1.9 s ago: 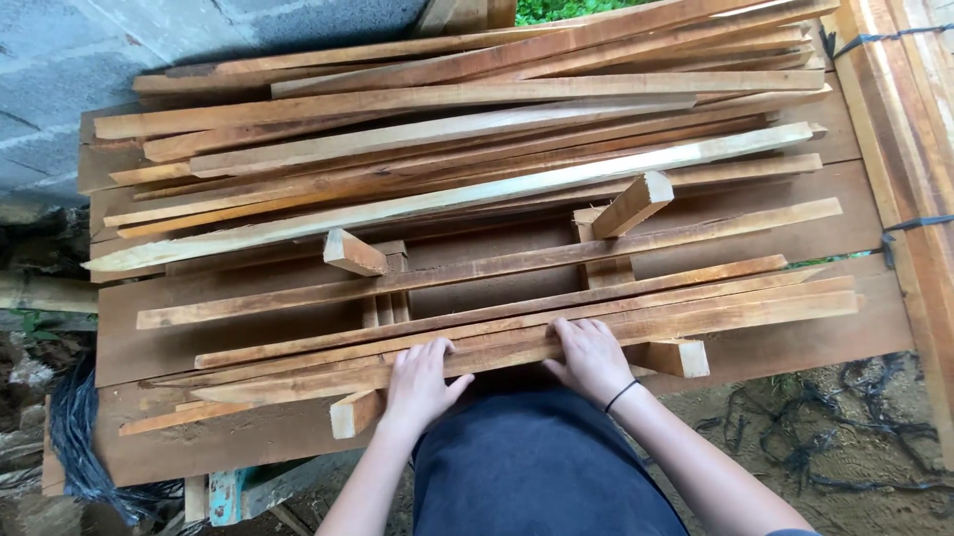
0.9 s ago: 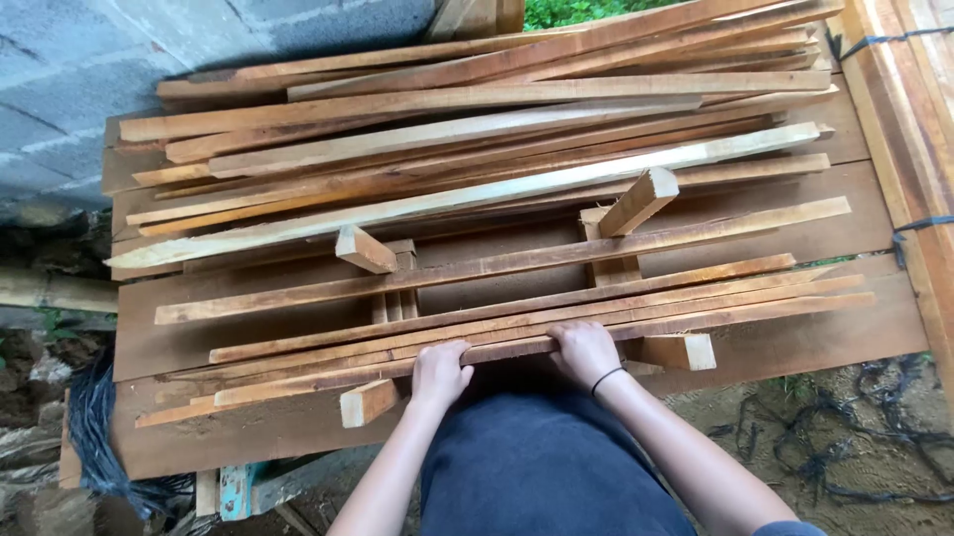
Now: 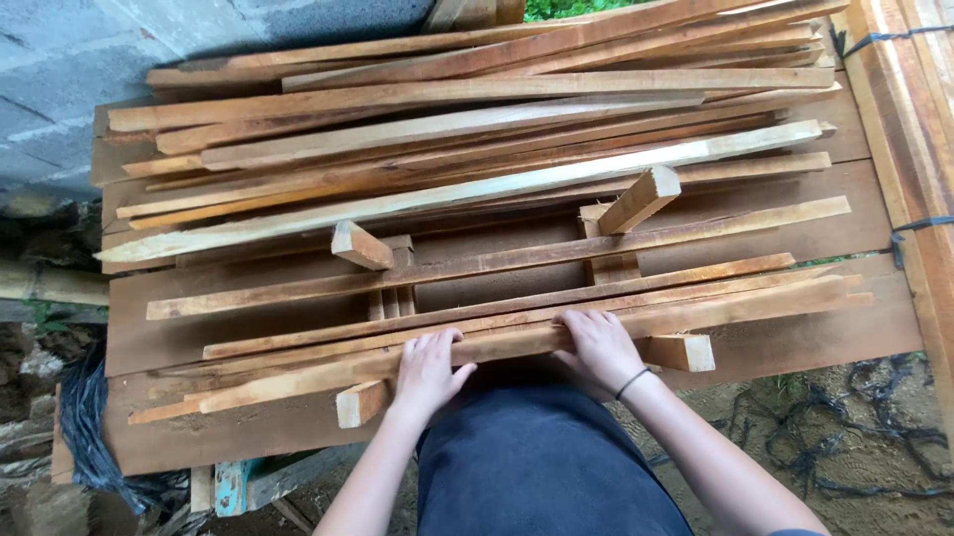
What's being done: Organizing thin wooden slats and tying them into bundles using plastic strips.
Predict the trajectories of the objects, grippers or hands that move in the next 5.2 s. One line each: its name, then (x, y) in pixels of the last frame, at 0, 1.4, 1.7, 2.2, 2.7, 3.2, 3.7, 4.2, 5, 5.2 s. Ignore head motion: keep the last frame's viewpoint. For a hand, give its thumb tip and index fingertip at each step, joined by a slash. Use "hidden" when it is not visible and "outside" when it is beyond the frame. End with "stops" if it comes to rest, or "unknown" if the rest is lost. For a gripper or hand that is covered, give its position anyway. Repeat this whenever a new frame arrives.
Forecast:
long tan wooden slat: (504, 262) (504, 262) (504, 262) (500, 297) (515, 356) (517, 354) (513, 352) (509, 364) (509, 352) (506, 354)
left hand: (466, 369)/(457, 340) (477, 330)/(463, 319) (460, 294)/(440, 262) (446, 321)/(440, 293) (454, 387)/(459, 363) (455, 380)/(456, 361) (446, 385)/(449, 357) (447, 394)/(454, 369) (458, 377)/(456, 356) (467, 380)/(458, 354)
right hand: (560, 357)/(562, 320) (542, 313)/(548, 300) (533, 278)/(543, 242) (550, 307)/(550, 275) (579, 362)/(573, 339) (573, 360)/(568, 339) (569, 361)/(562, 331) (575, 373)/(571, 346) (562, 361)/(560, 338) (549, 367)/(554, 336)

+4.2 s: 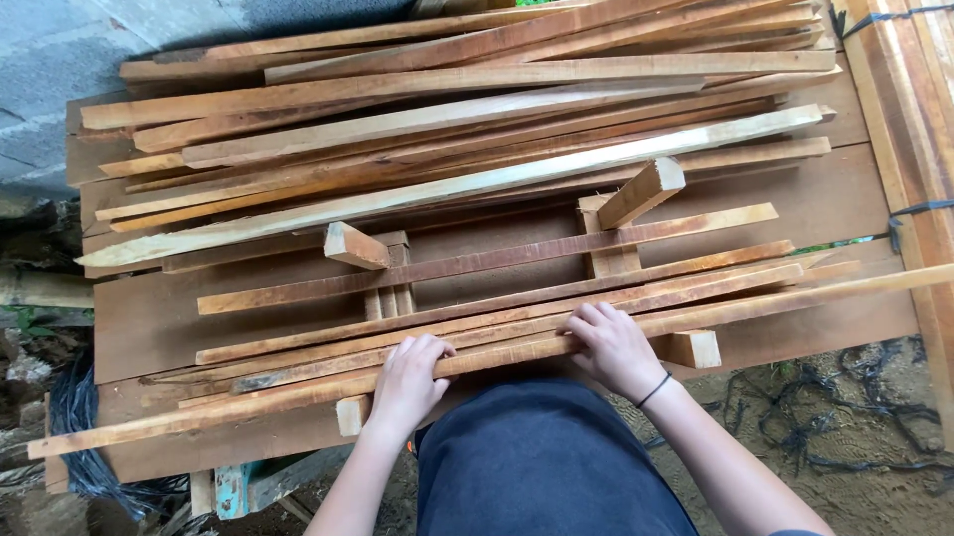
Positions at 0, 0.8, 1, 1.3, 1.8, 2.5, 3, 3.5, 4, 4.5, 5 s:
long tan wooden slat: (507, 351) (505, 338) (503, 340) (504, 351) (508, 340) (509, 314) stops
left hand: (444, 383)/(450, 357) (454, 365)/(452, 343) (464, 367)/(454, 341) (456, 378)/(458, 348) (462, 367)/(465, 348) (465, 319)/(459, 313) (446, 287)/(440, 298) (447, 294)/(445, 315) (453, 284)/(446, 301) (457, 290)/(439, 279) (450, 285)/(446, 305)
right hand: (573, 358)/(569, 332) (560, 346)/(558, 323) (547, 353)/(552, 322) (553, 361)/(552, 338) (551, 352)/(542, 331) (529, 329)/(531, 298) (535, 268)/(550, 275) (524, 281)/(547, 301) (537, 261)/(542, 261) (526, 270)/(535, 272) (524, 273)/(545, 282)

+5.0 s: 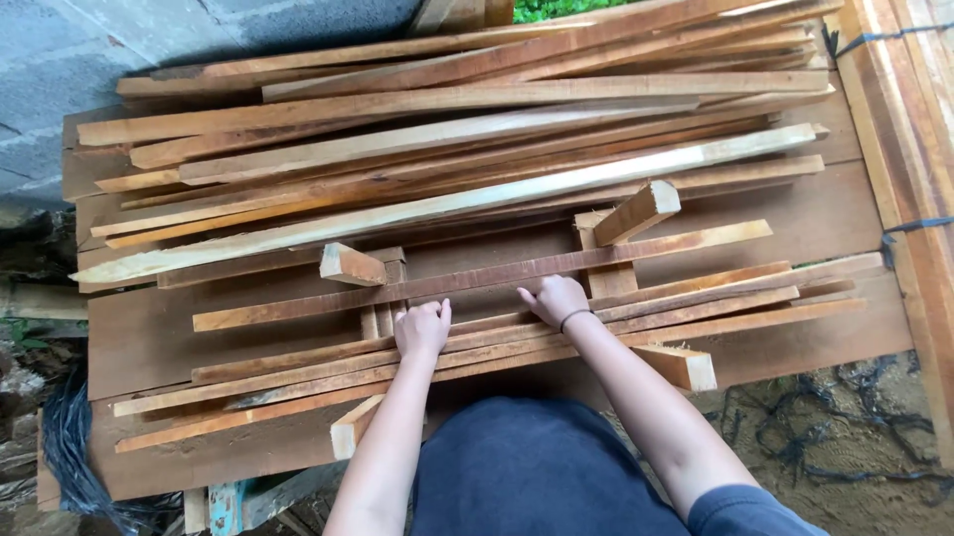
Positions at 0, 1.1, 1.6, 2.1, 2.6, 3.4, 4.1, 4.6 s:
reddish slat with yellow side: (487, 275) (488, 311) (484, 315) (483, 313) (485, 312) (489, 317) (488, 320) (484, 324)
left hand: (447, 302)/(442, 321) (454, 298)/(438, 319) (440, 304)/(436, 323) (442, 306)/(438, 318) (447, 293)/(442, 312) (454, 294)/(443, 317) (457, 301)/(444, 323) (472, 338)/(463, 326)
right hand: (521, 292)/(542, 300) (510, 294)/(534, 299) (515, 308)/(527, 300) (508, 312)/(523, 295) (510, 309)/(526, 293) (509, 314)/(519, 299) (507, 332)/(515, 308) (525, 371)/(512, 308)

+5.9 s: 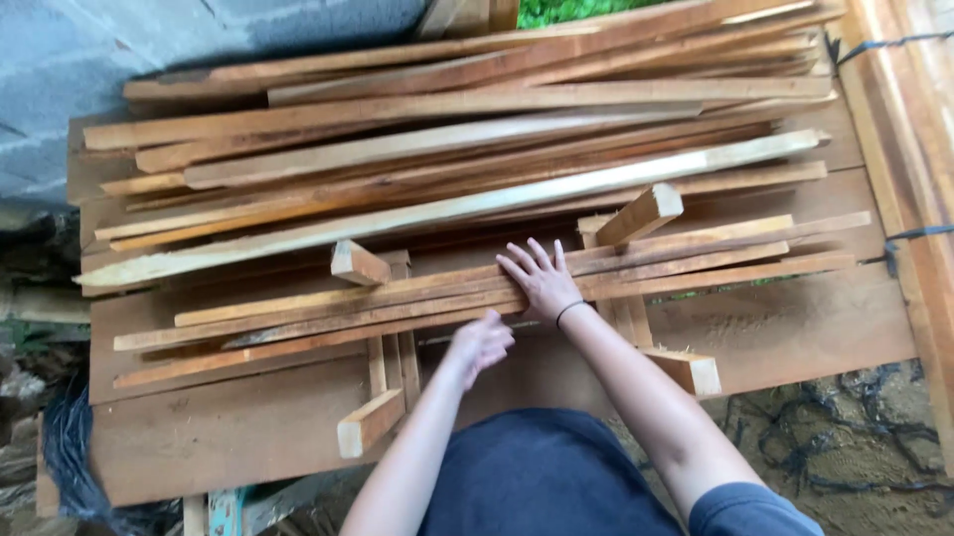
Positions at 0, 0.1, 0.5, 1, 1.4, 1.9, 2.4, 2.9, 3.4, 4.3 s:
left hand: (492, 307)/(495, 321) (503, 310)/(503, 311) (465, 290)/(449, 273) (466, 284)/(447, 270) (465, 279)/(467, 271) (204, 371)/(200, 356) (120, 459)/(118, 448) (169, 442)/(166, 441) (167, 444)/(162, 444) (176, 440)/(172, 438)
right hand: (523, 321)/(505, 261) (521, 322)/(509, 256) (520, 325)/(515, 260) (520, 320)/(515, 258) (473, 284)/(473, 279) (201, 367)/(205, 357) (117, 457)/(123, 450) (159, 428)/(168, 419) (156, 413)/(170, 399) (160, 401)/(170, 398)

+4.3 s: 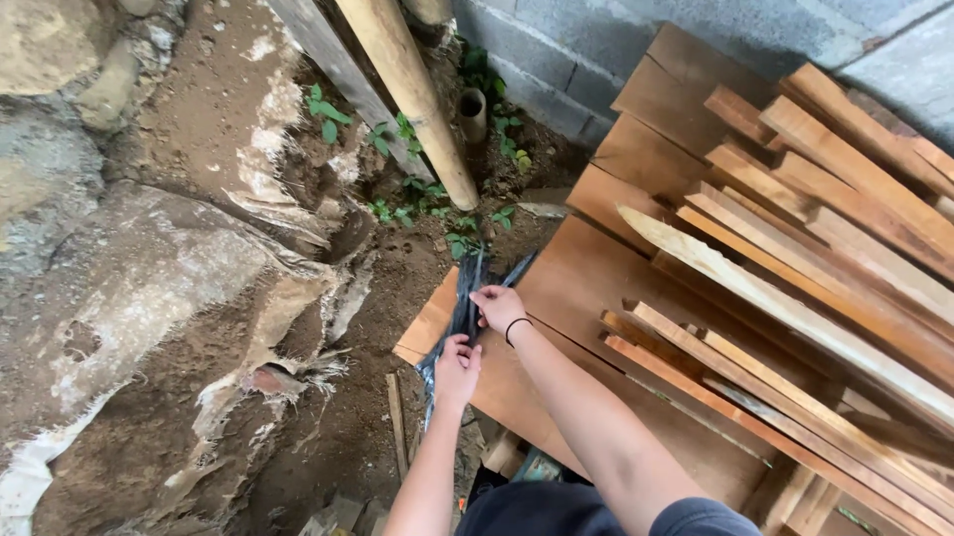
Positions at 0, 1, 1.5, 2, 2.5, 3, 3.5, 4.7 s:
black plastic strip: (480, 298) (765, 315) (809, 353) (807, 385) (717, 366) hidden hidden (714, 442)
left hand: (479, 351)/(468, 342) (508, 360)/(495, 350) (623, 415)/(617, 410) (663, 420)/(656, 415) (658, 406)/(669, 398) (652, 399)/(657, 400) (607, 410)/(609, 410) (721, 442)/(717, 445)
right hand: (472, 297)/(474, 298) (765, 326)/(757, 312) (834, 371)/(815, 358) (825, 389)/(811, 384) (742, 373)/(730, 372) (744, 384)/(732, 380) (707, 375)/(706, 372) (778, 378)/(772, 380)

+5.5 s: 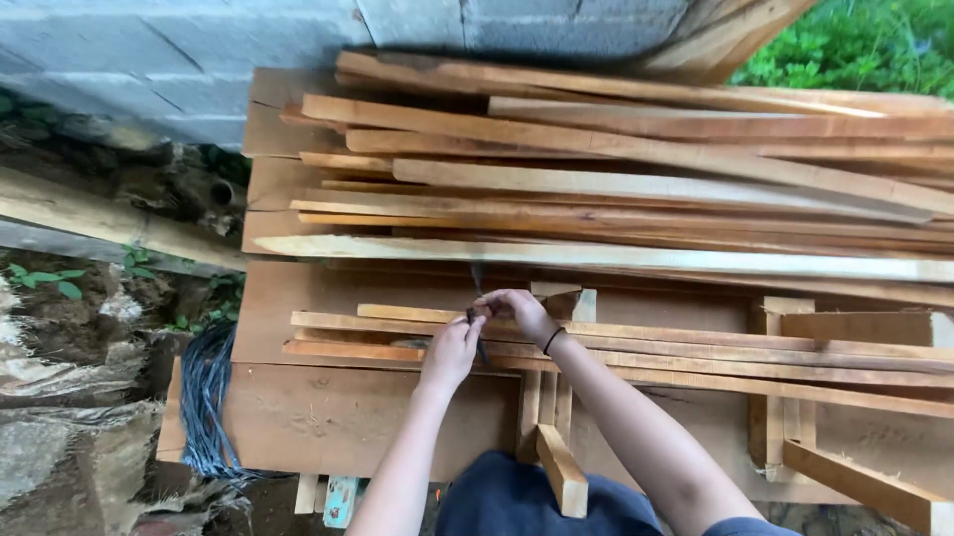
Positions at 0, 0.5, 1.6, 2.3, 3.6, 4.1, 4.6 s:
black plastic strip: (477, 313) (487, 289) (479, 309) (483, 310) (485, 308) (488, 315) (487, 326)
left hand: (486, 318)/(473, 346) (480, 318)/(488, 316) (479, 314)/(477, 317) (485, 314)/(481, 313) (487, 326)/(486, 347) (480, 351)/(491, 364) (486, 348)/(494, 370)
right hand: (497, 295)/(474, 305) (495, 293)/(493, 277) (480, 297)/(484, 300) (481, 294)/(486, 294) (485, 281)/(486, 295) (491, 275)/(490, 286) (481, 283)/(483, 287)

